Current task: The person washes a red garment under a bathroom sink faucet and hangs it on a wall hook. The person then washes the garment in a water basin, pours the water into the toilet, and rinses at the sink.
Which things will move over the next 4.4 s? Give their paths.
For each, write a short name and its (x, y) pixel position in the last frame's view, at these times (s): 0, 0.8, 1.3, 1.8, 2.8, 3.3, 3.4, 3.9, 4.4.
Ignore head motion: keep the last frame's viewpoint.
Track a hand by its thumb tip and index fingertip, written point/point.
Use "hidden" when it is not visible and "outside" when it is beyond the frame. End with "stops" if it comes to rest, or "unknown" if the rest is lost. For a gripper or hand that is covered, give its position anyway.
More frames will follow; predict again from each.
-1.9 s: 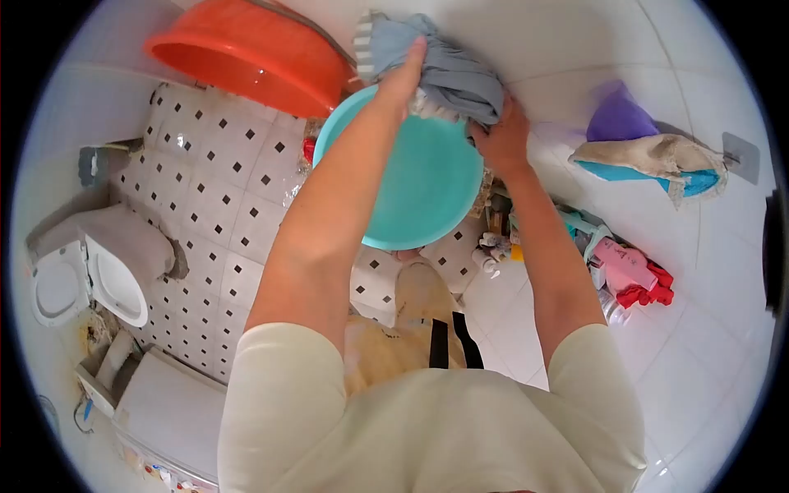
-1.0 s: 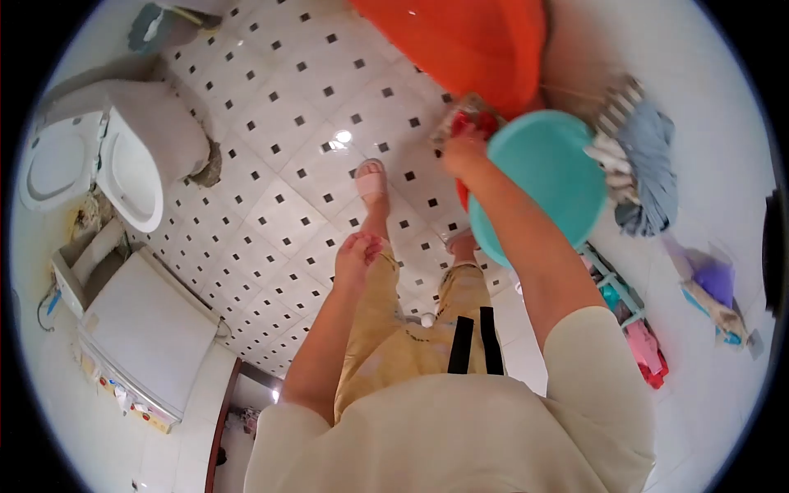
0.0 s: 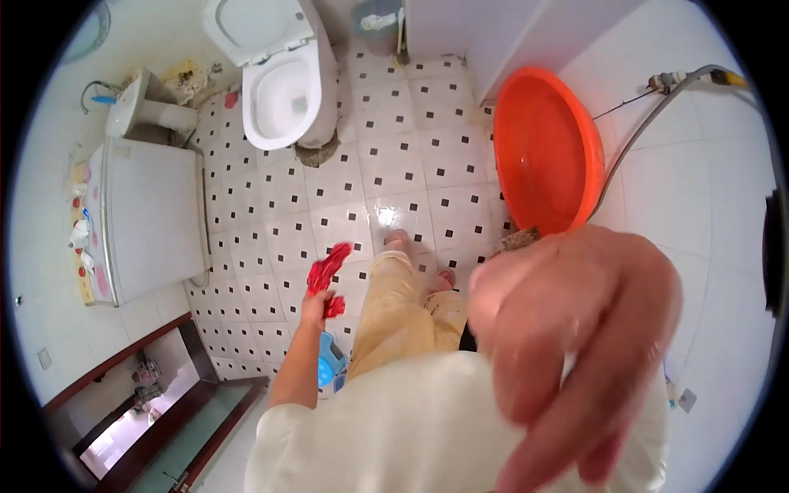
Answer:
red striped underwear: (327, 274) (228, 287) (194, 231) (116, 156) (53, 125) (80, 121) (82, 122) stops
chrome faucet handle: hidden hidden hidden hidden (66, 107) (101, 98) (103, 98) (112, 98) (112, 98)
left hand: (329, 293)/(328, 285) (235, 306)/(237, 302) (196, 241)/(194, 244) (118, 167)/(118, 165) (50, 137)/(54, 128) (79, 127)/(82, 126) (82, 126)/(84, 124) (87, 119)/(90, 118) (93, 135)/(96, 138)
right hand: (562, 444)/(529, 453) (105, 80)/(110, 86) (193, 71)/(195, 76) (121, 148)/(122, 148) (105, 83)/(105, 89) (117, 97)/(113, 100) (118, 96)/(115, 99) (97, 118)/(98, 117) (88, 114)/(88, 115)

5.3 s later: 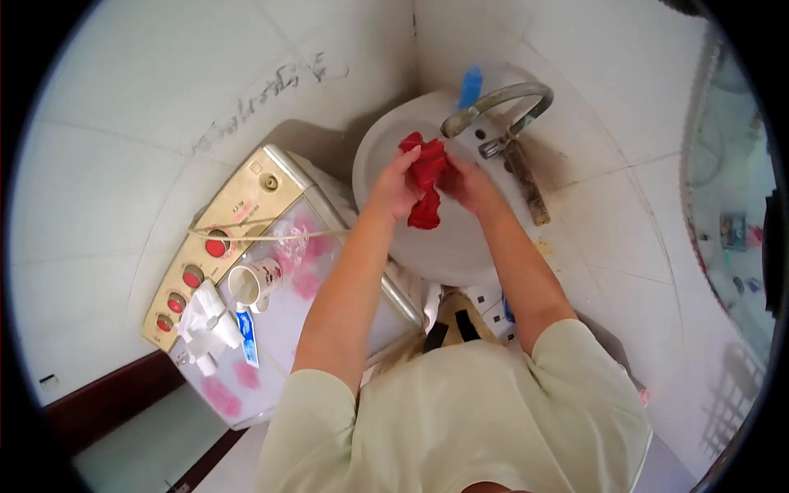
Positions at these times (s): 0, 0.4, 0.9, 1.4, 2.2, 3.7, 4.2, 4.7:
red striped underwear: (425, 176) (428, 155) (429, 161) (431, 165) (421, 148) (413, 150) (417, 149) (421, 165)
left hand: (411, 148)/(425, 144) (420, 145)/(409, 147) (400, 112)/(415, 117) (396, 149)/(407, 156) (403, 145)/(417, 141) (399, 146)/(413, 143) (401, 153)/(419, 151) (385, 151)/(406, 146)
right hand: (450, 152)/(438, 155) (435, 149)/(423, 136) (444, 180)/(442, 152) (443, 159)/(439, 146) (410, 154)/(419, 151) (416, 138)/(424, 143) (416, 148)/(422, 146) (443, 133)/(434, 138)

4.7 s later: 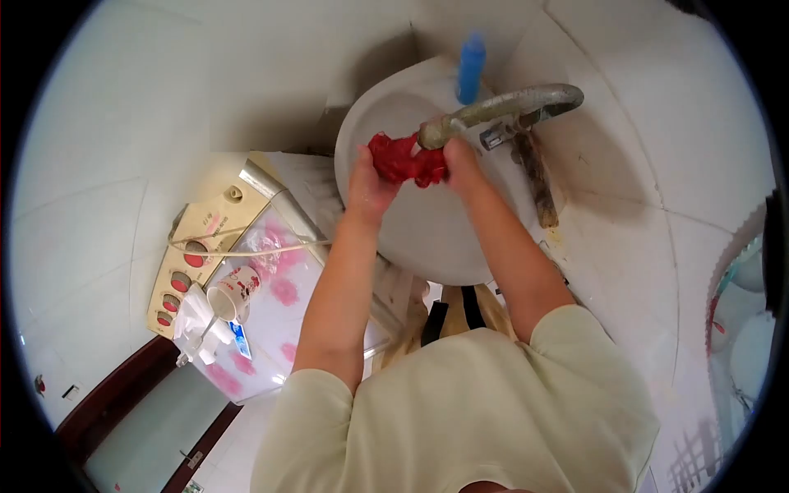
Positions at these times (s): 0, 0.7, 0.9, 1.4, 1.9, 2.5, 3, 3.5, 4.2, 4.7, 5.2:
red striped underwear: (406, 160) (397, 168) (416, 163) (409, 162) (391, 153) (408, 163) (427, 191) (415, 177) (407, 170) (404, 164) (403, 175)
left hand: (362, 144)/(388, 135) (374, 139)/(404, 132) (382, 149)/(410, 145) (372, 137)/(406, 132) (398, 159)/(391, 133) (414, 164)/(401, 139) (435, 184)/(416, 141) (418, 189)/(405, 137) (362, 155)/(380, 145) (366, 141)/(377, 132) (400, 157)/(407, 155)
right hand: (433, 122)/(422, 127) (377, 182)/(384, 169) (426, 122)/(429, 122) (426, 183)/(424, 146) (419, 164)/(420, 156) (431, 182)/(426, 172) (439, 186)/(438, 179) (434, 174)/(431, 171) (445, 177)/(435, 166) (434, 138)/(414, 144) (399, 175)/(406, 169)

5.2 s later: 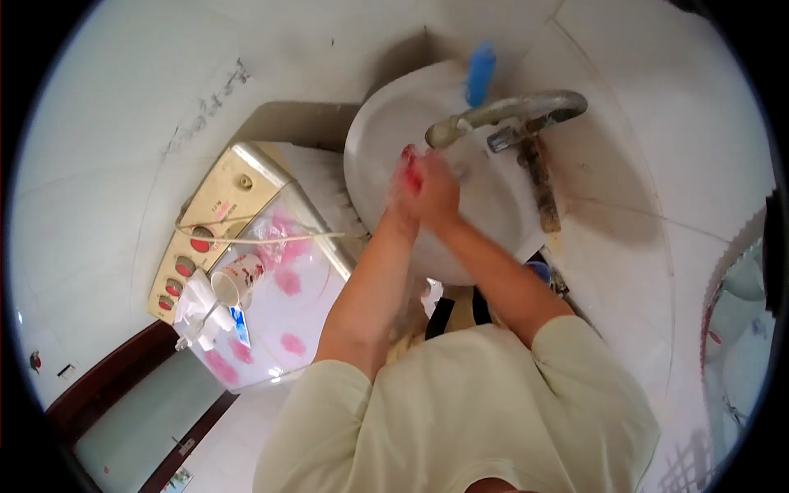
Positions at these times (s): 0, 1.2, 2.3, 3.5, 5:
red striped underwear: (411, 173) (408, 154) (402, 164) (427, 172) (443, 214)
left hand: (409, 156)/(415, 154) (363, 133)/(378, 131) (368, 127)/(385, 124) (428, 159)/(444, 153) (459, 231)/(469, 224)
right hand: (406, 173)/(414, 167) (429, 181)/(425, 160) (450, 174)/(452, 146) (450, 149)/(449, 141) (429, 198)/(403, 169)

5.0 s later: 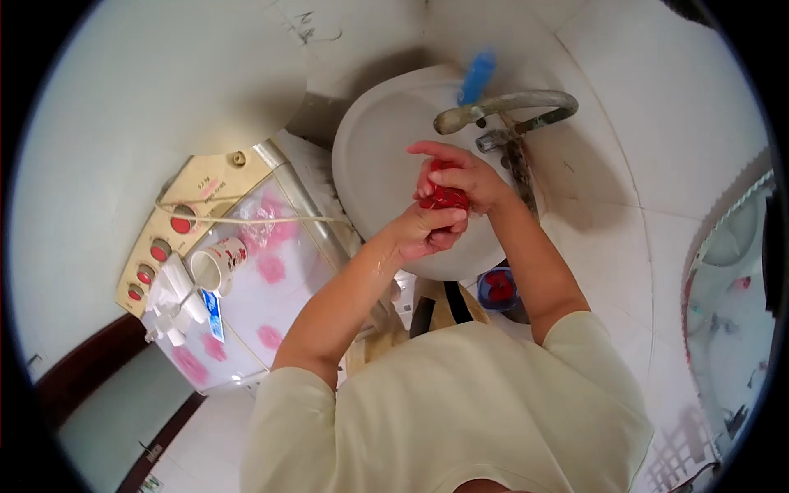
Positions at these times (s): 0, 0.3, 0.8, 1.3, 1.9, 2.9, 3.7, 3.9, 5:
red striped underwear: (444, 197) (449, 195) (444, 211) (438, 227) (257, 444) outside outside outside outside
chrome faucet handle: (491, 142) (491, 142) (491, 142) (473, 154) hidden hidden hidden hidden hidden
left hand: (459, 214)/(466, 209) (472, 207)/(468, 199) (465, 215)/(462, 217) (438, 279)/(426, 245) (257, 471)/(244, 463) outside outside outside outside
right hand: (434, 179)/(409, 152) (420, 175)/(403, 176) (425, 185)/(424, 189) (444, 181)/(451, 166) (252, 458)/(245, 457) outside outside outside outside

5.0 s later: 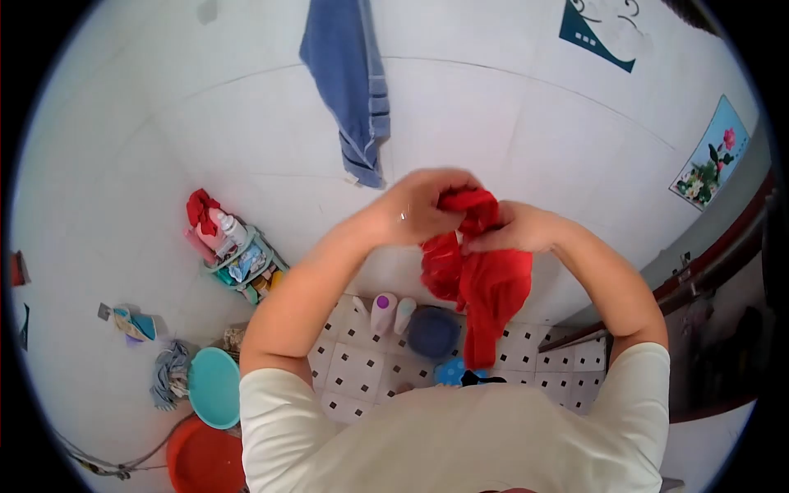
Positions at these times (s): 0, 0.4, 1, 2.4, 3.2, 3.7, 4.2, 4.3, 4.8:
red striped underwear: (449, 246) (481, 218) (521, 69) (520, 75) hidden hidden hidden hidden hidden
plain red underwear: (496, 290) (563, 256) (587, 139) (538, 325) (580, 471) hidden outside stops
left hand: (460, 221)/(472, 202) (485, 155)/(497, 152) outside (534, 252)/(545, 241) (624, 487)/(615, 490) unknown
right hand: (478, 247)/(465, 237) (571, 186)/(562, 185) (606, 7)/(600, 18) (563, 359)/(563, 355) outside outside outside outside outside

